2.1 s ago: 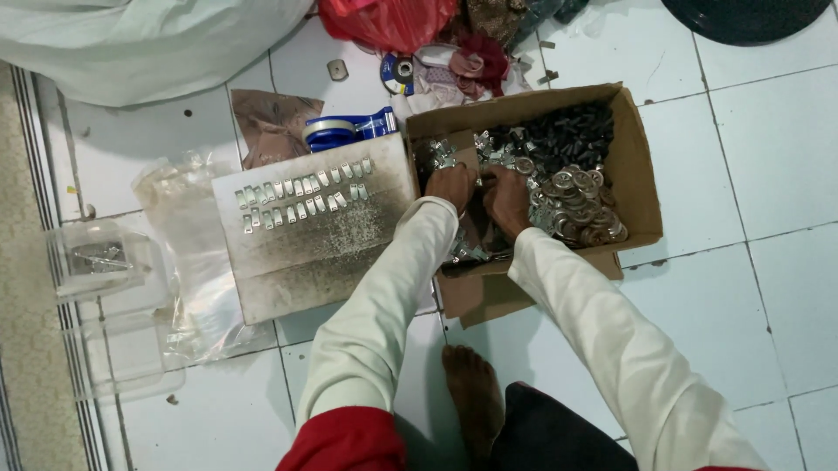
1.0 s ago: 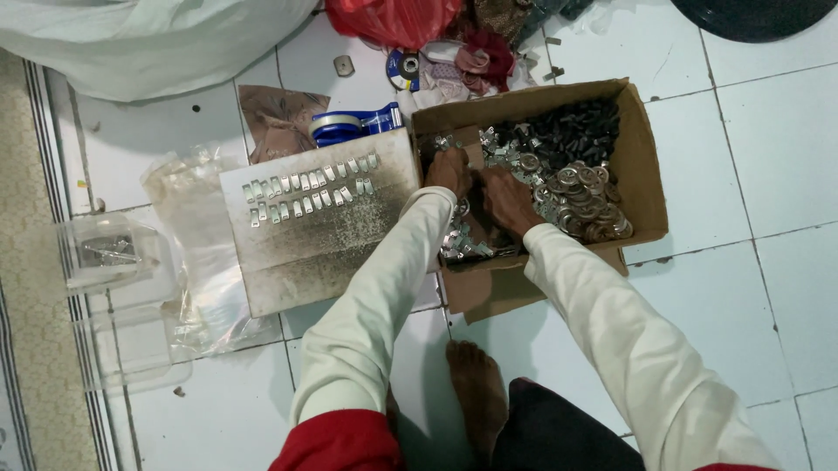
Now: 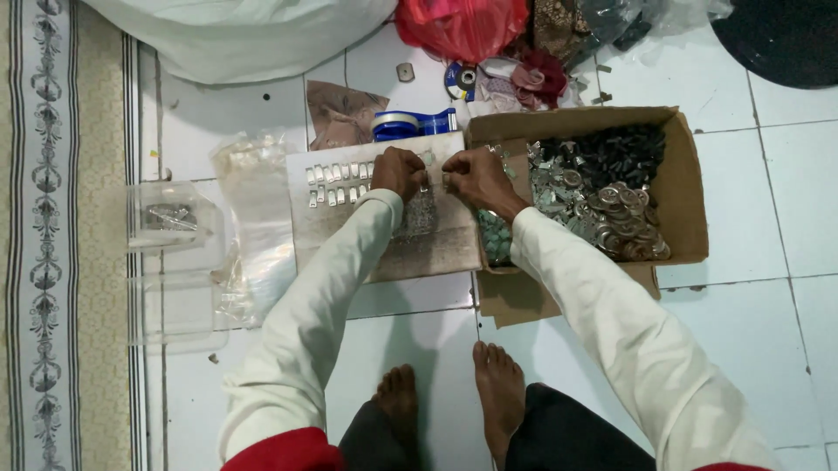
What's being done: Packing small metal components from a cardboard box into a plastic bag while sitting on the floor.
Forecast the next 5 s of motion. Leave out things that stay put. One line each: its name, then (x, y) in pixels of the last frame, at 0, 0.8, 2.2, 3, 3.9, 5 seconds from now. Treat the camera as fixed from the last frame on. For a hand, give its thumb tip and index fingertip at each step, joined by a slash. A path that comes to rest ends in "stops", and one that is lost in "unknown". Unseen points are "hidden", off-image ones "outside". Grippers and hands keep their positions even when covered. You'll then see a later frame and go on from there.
small silver metal plate: hidden hidden hidden (450, 168) (314, 225) (321, 218)
small silver metal plate: hidden hidden hidden (490, 158) (319, 223) (331, 217)
left hand: (421, 177)/(424, 170) (428, 168)/(429, 165) (501, 178)/(497, 185) (451, 160)/(448, 164) (304, 215)/(305, 215) (488, 196)/(493, 195)
right hand: (443, 185)/(442, 173) (464, 155)/(456, 145) (519, 195)/(514, 193) (487, 167)/(491, 160) (318, 231)/(316, 228) (508, 203)/(504, 196)

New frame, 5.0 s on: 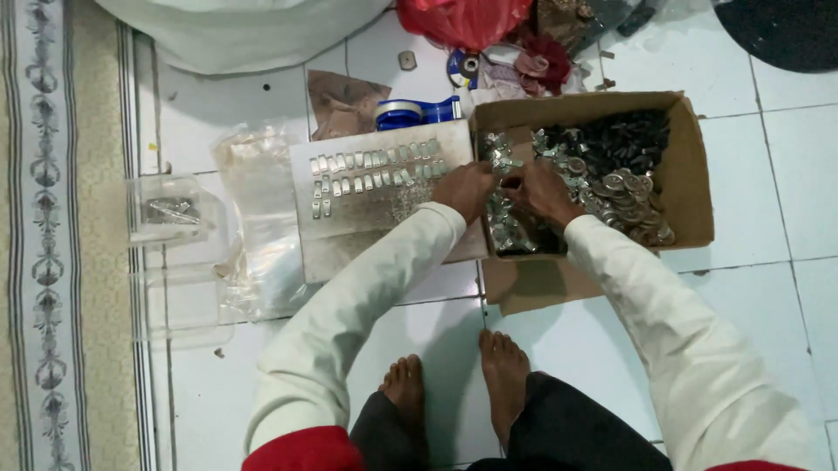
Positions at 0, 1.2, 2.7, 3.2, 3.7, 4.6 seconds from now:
small silver metal plate: hidden hidden (396, 155) (313, 210) (311, 209) (325, 218)
small silver metal plate: hidden hidden (466, 152) (330, 209) (319, 208) (333, 218)
left hand: (487, 184)/(492, 183) (500, 185)/(496, 191) (402, 160)/(400, 151) (312, 207)/(312, 202) (316, 204)/(317, 197) (483, 188)/(484, 188)
right hand: (508, 191)/(503, 184) (523, 187)/(521, 181) (463, 156)/(466, 145) (332, 212)/(333, 202) (322, 212)/(324, 204) (506, 183)/(496, 181)

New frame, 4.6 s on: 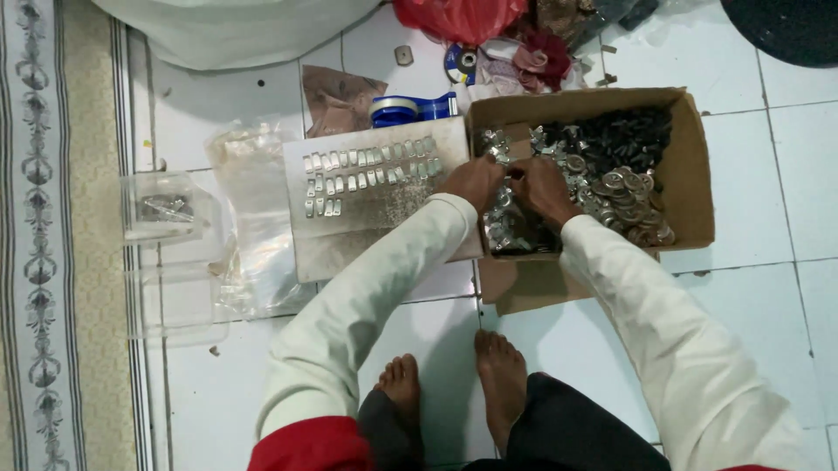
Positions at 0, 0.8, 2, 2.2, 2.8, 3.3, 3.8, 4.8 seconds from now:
small silver metal plate: hidden hidden hidden (501, 155) (475, 160) (481, 164) (468, 164) (347, 203)
small silver metal plate: hidden hidden hidden hidden hidden hidden (507, 173) (361, 192)
left hand: (491, 180)/(492, 180) (497, 183)/(497, 190) (505, 164)/(507, 164) (493, 158)/(499, 154) (471, 164)/(476, 156) (478, 168)/(478, 161) (466, 168)/(467, 162) (344, 203)/(343, 200)
right hand: (515, 175)/(505, 173) (522, 194)/(509, 184) (513, 173)/(514, 164) (511, 159)/(511, 155) (501, 193)/(491, 184) (510, 193)/(501, 183) (508, 183)/(503, 168) (362, 198)/(360, 188)

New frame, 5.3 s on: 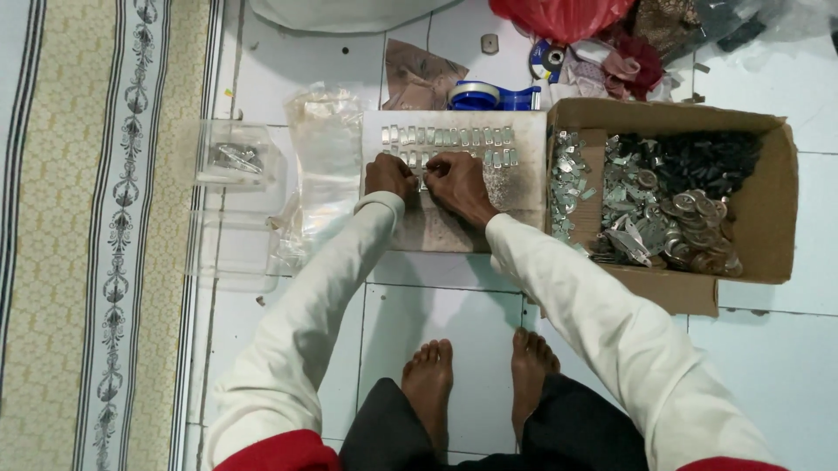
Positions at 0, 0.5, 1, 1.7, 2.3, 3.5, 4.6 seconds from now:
left hand: (414, 182)/(411, 180) (532, 169)/(535, 166) (571, 196)/(572, 205) (562, 196)/(560, 197) (566, 193)/(564, 192) (418, 183)/(418, 177) (421, 171)/(421, 172)
right hand: (425, 176)/(423, 167) (572, 159)/(572, 147) (585, 206)/(587, 207) (589, 209)/(586, 182) (590, 205)/(585, 186) (431, 181)/(443, 170) (446, 180)/(437, 176)

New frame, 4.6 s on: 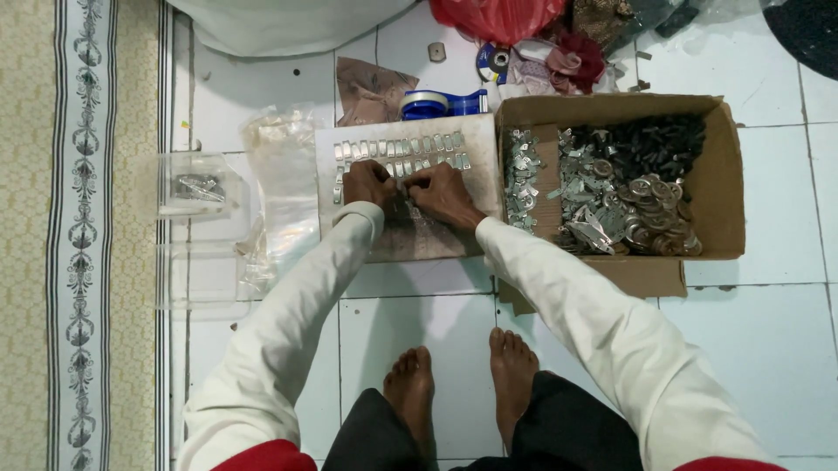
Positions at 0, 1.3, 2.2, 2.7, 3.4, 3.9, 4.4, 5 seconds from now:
small silver metal plate: hidden hidden (542, 173) (522, 168) (480, 163) (417, 195) (416, 195) (422, 203)
small silver metal plate: hidden hidden (544, 181) (529, 166) (500, 169) (427, 185) (423, 186) (431, 199)
left hand: (390, 183)/(390, 184) (521, 194)/(523, 193) (537, 163)/(542, 160) (519, 170)/(521, 163) (473, 172)/(476, 167) (413, 193)/(412, 188) (413, 195)/(414, 193) (521, 184)/(522, 180)
right hand: (413, 190)/(404, 186) (549, 199)/(543, 191) (546, 188)/(548, 184) (532, 174)/(533, 165) (505, 165)/(506, 157) (431, 187)/(428, 178) (424, 187)/(422, 179) (546, 174)/(540, 167)

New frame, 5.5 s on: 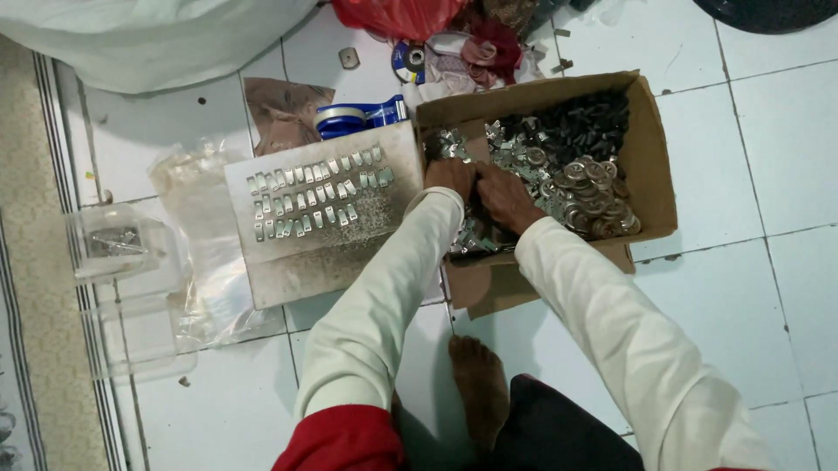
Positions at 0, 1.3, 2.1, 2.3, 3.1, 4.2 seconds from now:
small silver metal plate: hidden hidden hidden (459, 150) (352, 205) (360, 211)
small silver metal plate: hidden (475, 176) (481, 183) (482, 166) (365, 203) (371, 209)
left hand: (459, 175)/(460, 183) (464, 172)/(466, 170) (469, 161)/(473, 164) (455, 148)/(455, 145) (348, 201)/(349, 197) (461, 198)/(463, 194)
right hand: (476, 177)/(471, 173) (482, 175)/(478, 157) (487, 177)/(485, 168) (485, 161)/(485, 154) (360, 204)/(354, 198) (494, 189)/(488, 178)

